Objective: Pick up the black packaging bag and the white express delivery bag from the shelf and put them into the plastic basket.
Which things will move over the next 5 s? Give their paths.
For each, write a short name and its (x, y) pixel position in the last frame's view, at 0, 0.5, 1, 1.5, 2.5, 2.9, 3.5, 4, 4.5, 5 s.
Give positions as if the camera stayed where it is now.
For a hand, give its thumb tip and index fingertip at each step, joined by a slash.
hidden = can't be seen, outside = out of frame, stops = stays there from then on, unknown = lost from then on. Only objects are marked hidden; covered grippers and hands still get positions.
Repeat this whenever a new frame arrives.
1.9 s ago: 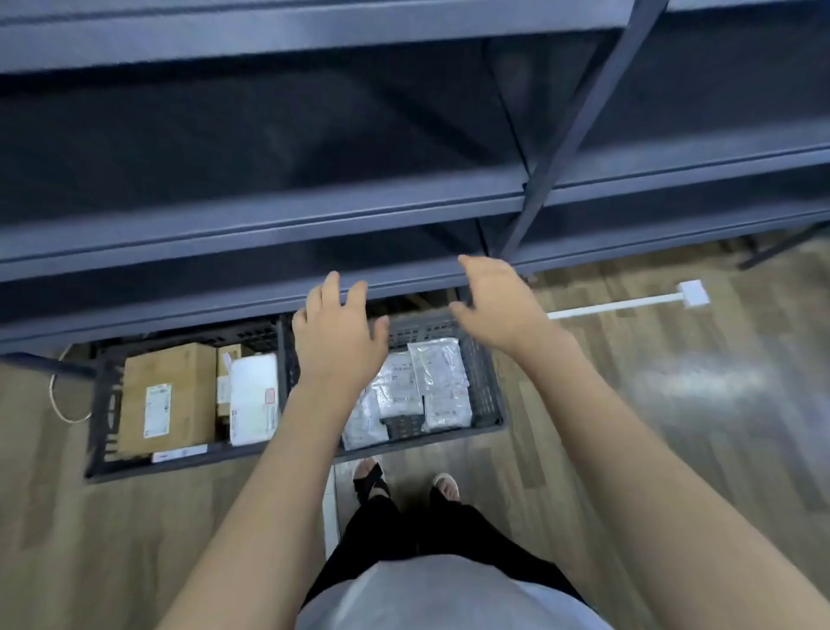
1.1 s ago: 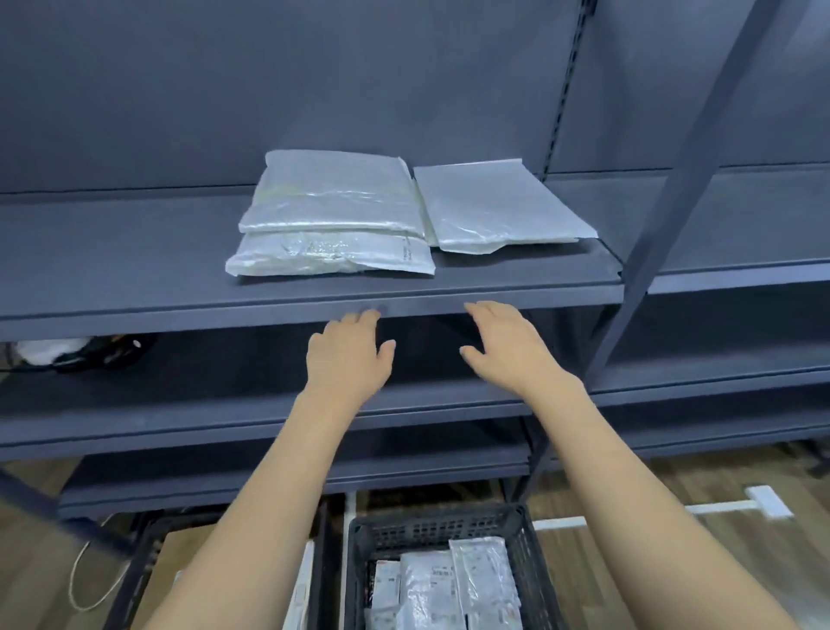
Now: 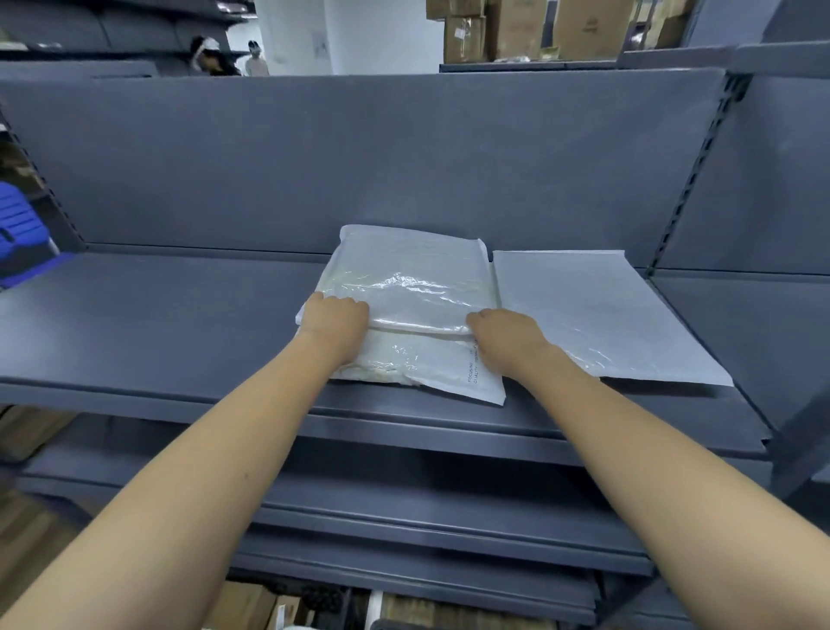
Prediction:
white mailer with yellow tape and blue-marked label: (405, 281) (401, 333) (384, 382) (403, 430) (432, 511) (467, 544) (477, 594) (540, 623) (476, 517) (500, 601)
left hand: (345, 326)/(355, 313) (316, 394)/(335, 379) (343, 491)/(352, 468) (307, 484)/(288, 471) (366, 539)/(370, 493) (367, 595)/(381, 535) outside/(381, 573) outside/(394, 569) outside/(359, 530) (350, 610)/(460, 603)
right hand: (492, 334)/(479, 326) (512, 416)/(493, 402) (466, 479)/(455, 407) (500, 530)/(448, 473) outside/(566, 505) (569, 582)/(667, 476) (622, 615)/outside outside outside/(597, 599) (564, 607)/(632, 503)

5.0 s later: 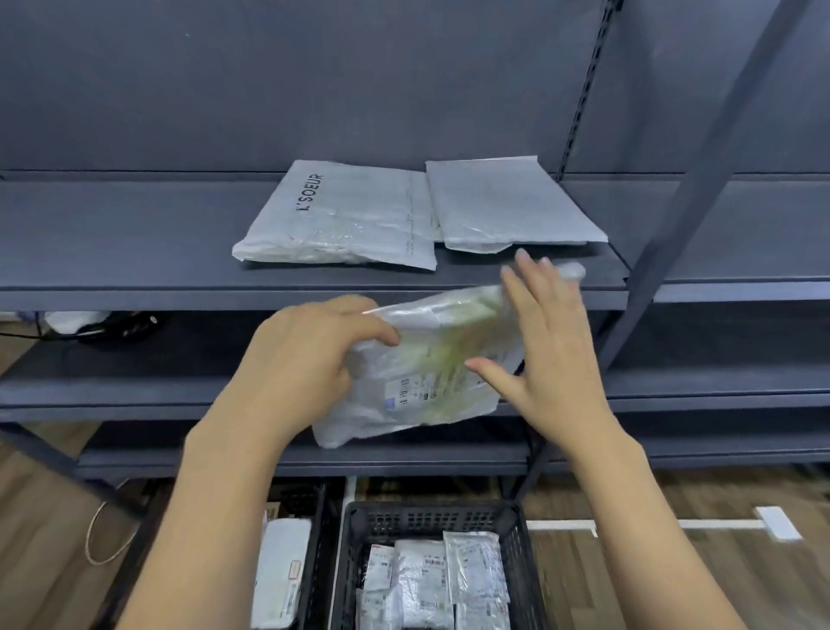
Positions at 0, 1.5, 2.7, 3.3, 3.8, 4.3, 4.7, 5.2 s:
white mailer with yellow tape and blue-marked label: (428, 361) (431, 311) (424, 509) (424, 618) (405, 588) stops
left hand: (319, 356)/(396, 343) (362, 385)/(326, 320) (372, 549)/(371, 494) outside/(382, 598) (374, 601)/(370, 575) (376, 586)/(379, 543) (369, 584)/(382, 544) (377, 623)/(389, 576)
right hand: (469, 355)/(506, 269) (517, 375)/(538, 324) (498, 582)/(523, 518) outside/(486, 598) (438, 617)/(452, 582) (425, 605)/(420, 553) (425, 609)/(414, 552) (425, 618)/(417, 574)

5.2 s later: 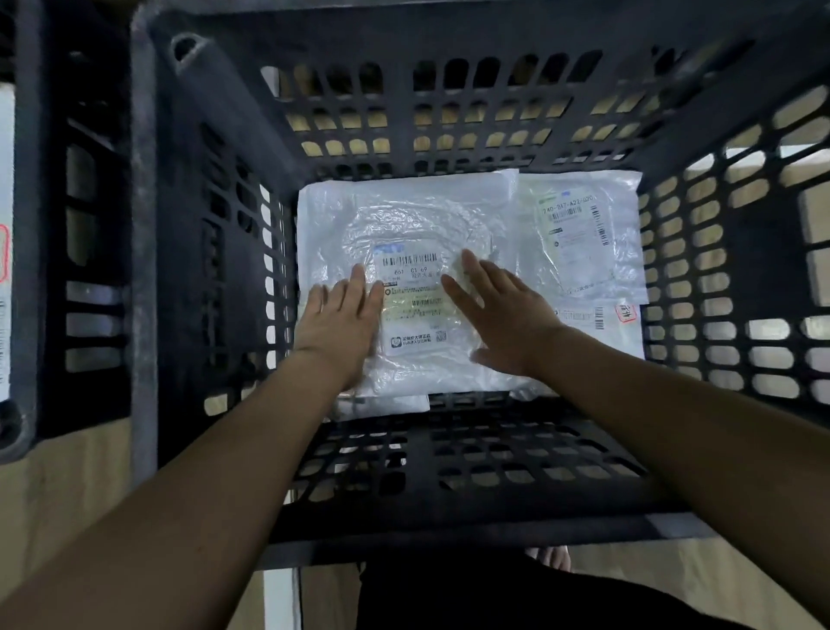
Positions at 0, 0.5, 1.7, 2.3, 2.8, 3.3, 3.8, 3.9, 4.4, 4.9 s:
white mailer with yellow tape and blue-marked label: (407, 286) (408, 287) (421, 256) stops
left hand: (356, 356)/(376, 270) (366, 355)/(372, 252) unknown
right hand: (466, 343)/(445, 263) (461, 326)/(441, 236) unknown

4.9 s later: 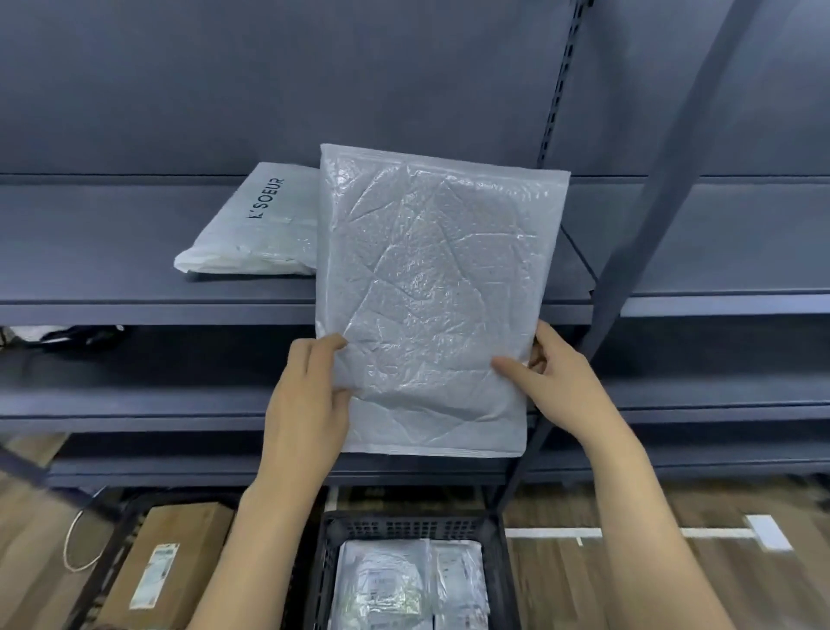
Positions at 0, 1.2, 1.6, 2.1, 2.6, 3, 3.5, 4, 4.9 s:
large white mailer with orange-marked label: (434, 305) (426, 405) (425, 395) (417, 347) (439, 320) (440, 335) (395, 336) (410, 379) (420, 346)
left hand: (346, 391)/(345, 340) (335, 388)/(238, 297) (341, 401)/(350, 347) (304, 342)/(342, 324) (327, 367)/(342, 317) (374, 406)/(387, 328) (289, 362)/(351, 311) (325, 338)/(335, 329) (289, 335)/(306, 289)
right hand: (494, 352)/(508, 312) (480, 388)/(447, 376) (496, 388)/(455, 385) (496, 387)/(477, 320) (557, 368)/(502, 292) (514, 374)/(466, 315) (482, 343)/(469, 292) (526, 336)/(508, 288) (521, 339)/(546, 290)

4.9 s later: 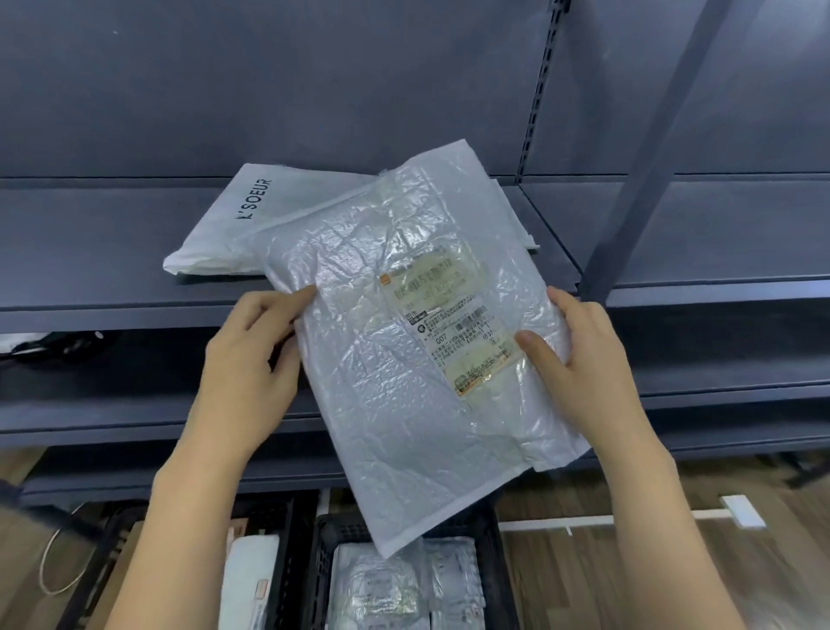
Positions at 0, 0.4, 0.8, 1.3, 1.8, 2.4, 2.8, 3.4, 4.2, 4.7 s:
large white mailer with orange-marked label: (421, 338) (401, 295) (366, 310) (326, 354) (383, 522) outside (426, 628) (441, 601) stops
left hand: (293, 330)/(308, 284) (360, 344)/(321, 272) (338, 370)/(316, 288) (286, 413)/(272, 338) (358, 567)/(357, 497) outside outside/(403, 588) (424, 621)/(421, 574) (428, 617)/(428, 561) (427, 616)/(427, 569)
right hand: (519, 327)/(540, 281) (499, 328)/(531, 278) (451, 366)/(491, 300) (396, 418)/(445, 346) (437, 582)/(476, 502) outside outside/(468, 599) (464, 621)/(471, 580) (452, 619)/(450, 558) (462, 610)/(450, 566)

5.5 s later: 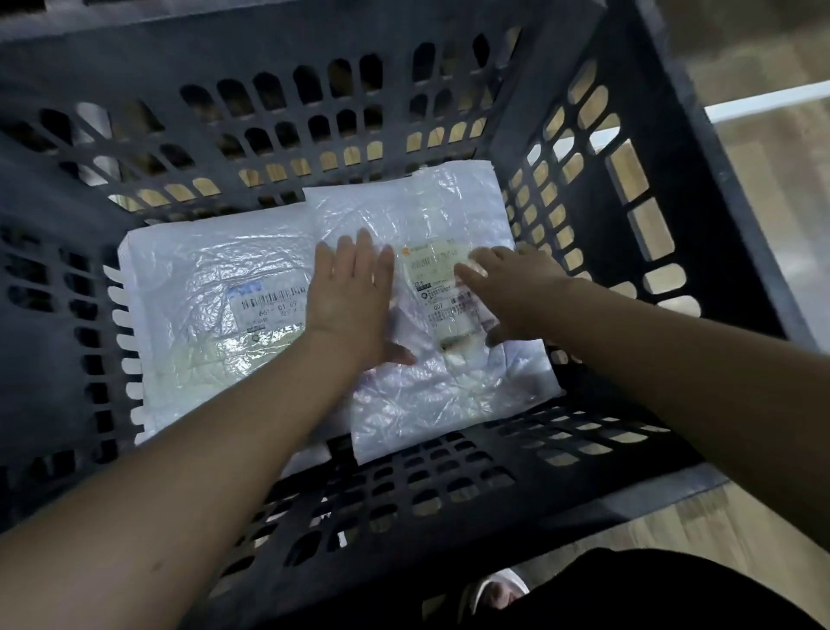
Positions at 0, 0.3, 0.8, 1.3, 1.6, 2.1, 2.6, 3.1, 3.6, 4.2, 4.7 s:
large white mailer with orange-marked label: (428, 309) (426, 309) (437, 255) stops
right hand: (485, 344)/(457, 254) (485, 335)/(463, 233) outside/(729, 30) unknown

